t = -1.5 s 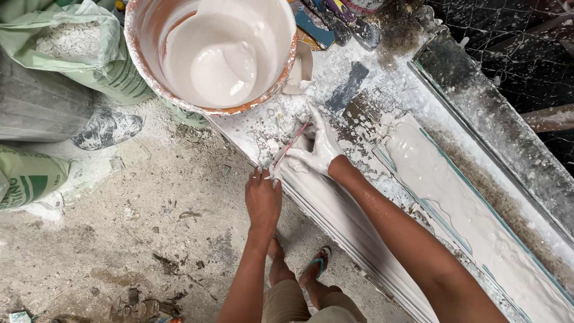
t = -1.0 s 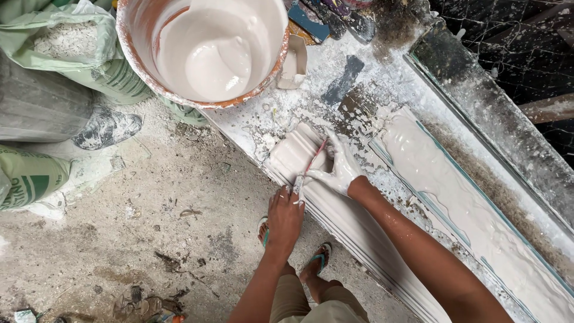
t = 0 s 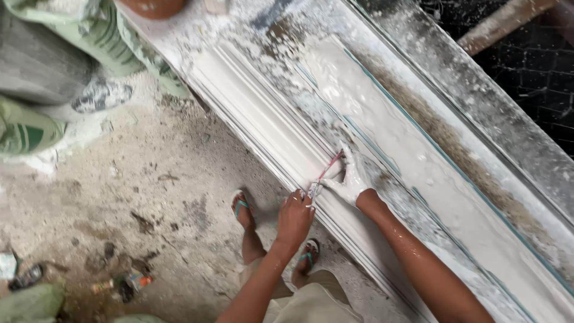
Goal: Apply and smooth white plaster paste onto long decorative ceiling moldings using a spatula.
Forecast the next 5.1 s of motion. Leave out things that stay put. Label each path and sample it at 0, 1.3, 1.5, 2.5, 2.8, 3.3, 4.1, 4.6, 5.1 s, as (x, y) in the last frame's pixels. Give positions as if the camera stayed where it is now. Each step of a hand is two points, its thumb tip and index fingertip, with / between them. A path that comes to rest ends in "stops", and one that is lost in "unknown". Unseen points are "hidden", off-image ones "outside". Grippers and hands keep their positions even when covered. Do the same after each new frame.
red plastic profile scraper: (326, 170) outside outside outside outside outside outside outside outside
left hand: (313, 211)/(309, 194) outside outside outside outside outside outside outside outside
right hand: (319, 185)/(342, 140) outside outside outside outside outside outside outside outside

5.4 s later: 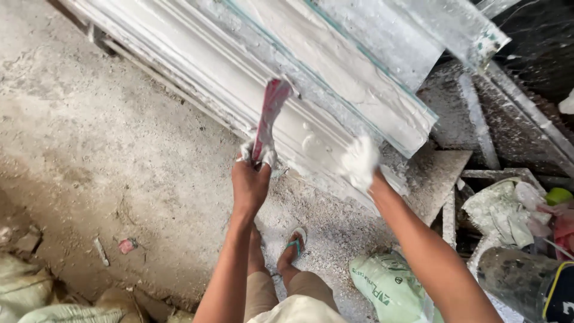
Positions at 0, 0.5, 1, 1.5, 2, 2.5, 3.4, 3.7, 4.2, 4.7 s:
red plastic profile scraper: (268, 118) (292, 119) (292, 121) (288, 122) (296, 132) (328, 158) (394, 205) (425, 221) (437, 235) (441, 257)
left hand: (273, 155)/(266, 145) (280, 150)/(276, 142) (278, 158)/(276, 149) (274, 158)/(267, 144) (283, 167)/(277, 152) (314, 196)/(309, 182) (378, 239)/(372, 222) (400, 253)/(397, 240) (417, 270)/(420, 257) (408, 266)/(409, 260)
right hand: (367, 132)/(357, 148) (328, 123)/(323, 130) (294, 130)/(300, 95) (290, 132)/(302, 89) (297, 141)/(308, 97) (324, 167)/(337, 125) (388, 211)/(410, 169) (417, 222)/(431, 202) (427, 225)/(413, 223) (441, 220)/(434, 223)

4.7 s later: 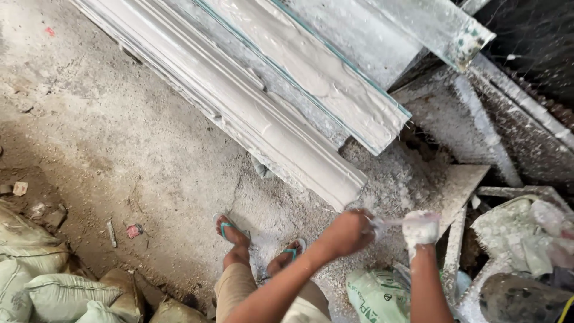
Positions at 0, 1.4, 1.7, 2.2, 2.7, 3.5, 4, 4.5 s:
red plastic profile scraper: (399, 221) outside outside outside outside outside stops
left hand: (368, 232)/(371, 227) (53, 66)/(55, 61) outside outside outside outside outside outside
right hand: (431, 207)/(423, 209) outside/(191, 6) outside outside outside outside outside outside

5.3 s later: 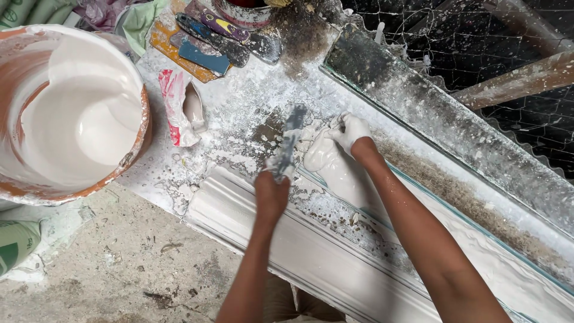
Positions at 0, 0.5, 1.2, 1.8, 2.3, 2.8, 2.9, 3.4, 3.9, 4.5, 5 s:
gray-blue profile scraper: (290, 142) (314, 145) (316, 147) (315, 148) (325, 154) (322, 151) (327, 157) (356, 181) (444, 252) outside outside
left hand: (284, 180)/(283, 168) (309, 179)/(304, 170) (311, 183)/(303, 169) (308, 182)/(305, 171) (318, 190)/(313, 175) (315, 186)/(308, 175) (320, 190)/(314, 178) (342, 215)/(338, 201) (406, 265)/(404, 254) outside/(525, 316) outside
right hand: (326, 136)/(341, 129) (324, 143)/(331, 112) (322, 155)/(329, 115) (317, 154)/(323, 113) (324, 165)/(331, 122) (321, 162)/(328, 119) (325, 167)/(332, 122) (349, 192)/(359, 143) (418, 245)/(430, 197) (534, 308)/(552, 269) outside

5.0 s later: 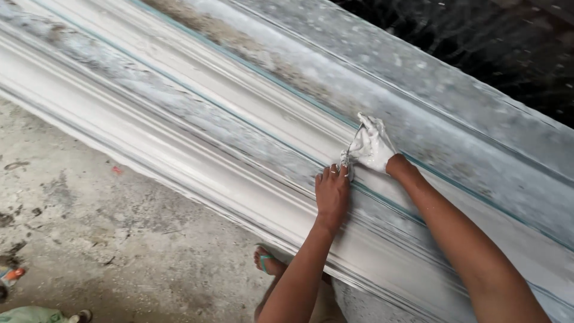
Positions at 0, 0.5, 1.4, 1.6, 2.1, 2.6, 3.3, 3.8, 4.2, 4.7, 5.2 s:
gray-blue profile scraper: (352, 145) (444, 206) outside outside outside (568, 252) (494, 230) (379, 192) (268, 169) (148, 77) (57, 7)
left hand: (343, 180)/(342, 165) (434, 241)/(431, 228) outside outside outside outside (506, 264)/(501, 260) (391, 228)/(384, 219) (280, 202)/(279, 194) (166, 108)/(168, 104) (70, 42)/(73, 37)
right hand: (352, 156)/(361, 120) (444, 215)/(456, 176) outside outside outside outside (495, 247)/(495, 212) (368, 175)/(368, 153) (281, 127)/(270, 107) (177, 44)/(162, 16) outside

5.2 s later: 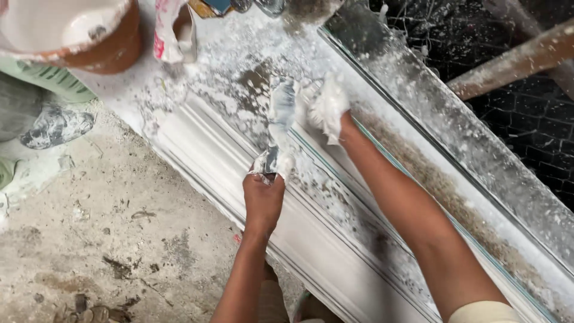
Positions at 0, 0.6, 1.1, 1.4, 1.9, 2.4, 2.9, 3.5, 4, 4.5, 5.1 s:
gray-blue profile scraper: (279, 124) (277, 90) (295, 102) (295, 102) (295, 105) (297, 103) (309, 123) (356, 178) (429, 257) outside outside
left hand: (285, 173)/(284, 161) (267, 127)/(265, 122) (275, 131)/(277, 124) (275, 133)/(277, 124) (279, 136)/(280, 123) (279, 139)/(279, 127) (296, 157)/(294, 143) (341, 215)/(340, 198) (414, 289)/(411, 274) outside outside
right hand: (334, 80)/(335, 79) (336, 71)/(326, 86) (295, 110)/(308, 76) (294, 112)/(303, 80) (295, 113)/(314, 77) (294, 113)/(309, 77) (307, 133)/(322, 94) (353, 187)/(370, 147) (427, 266)/(442, 224) outside/(530, 297) outside

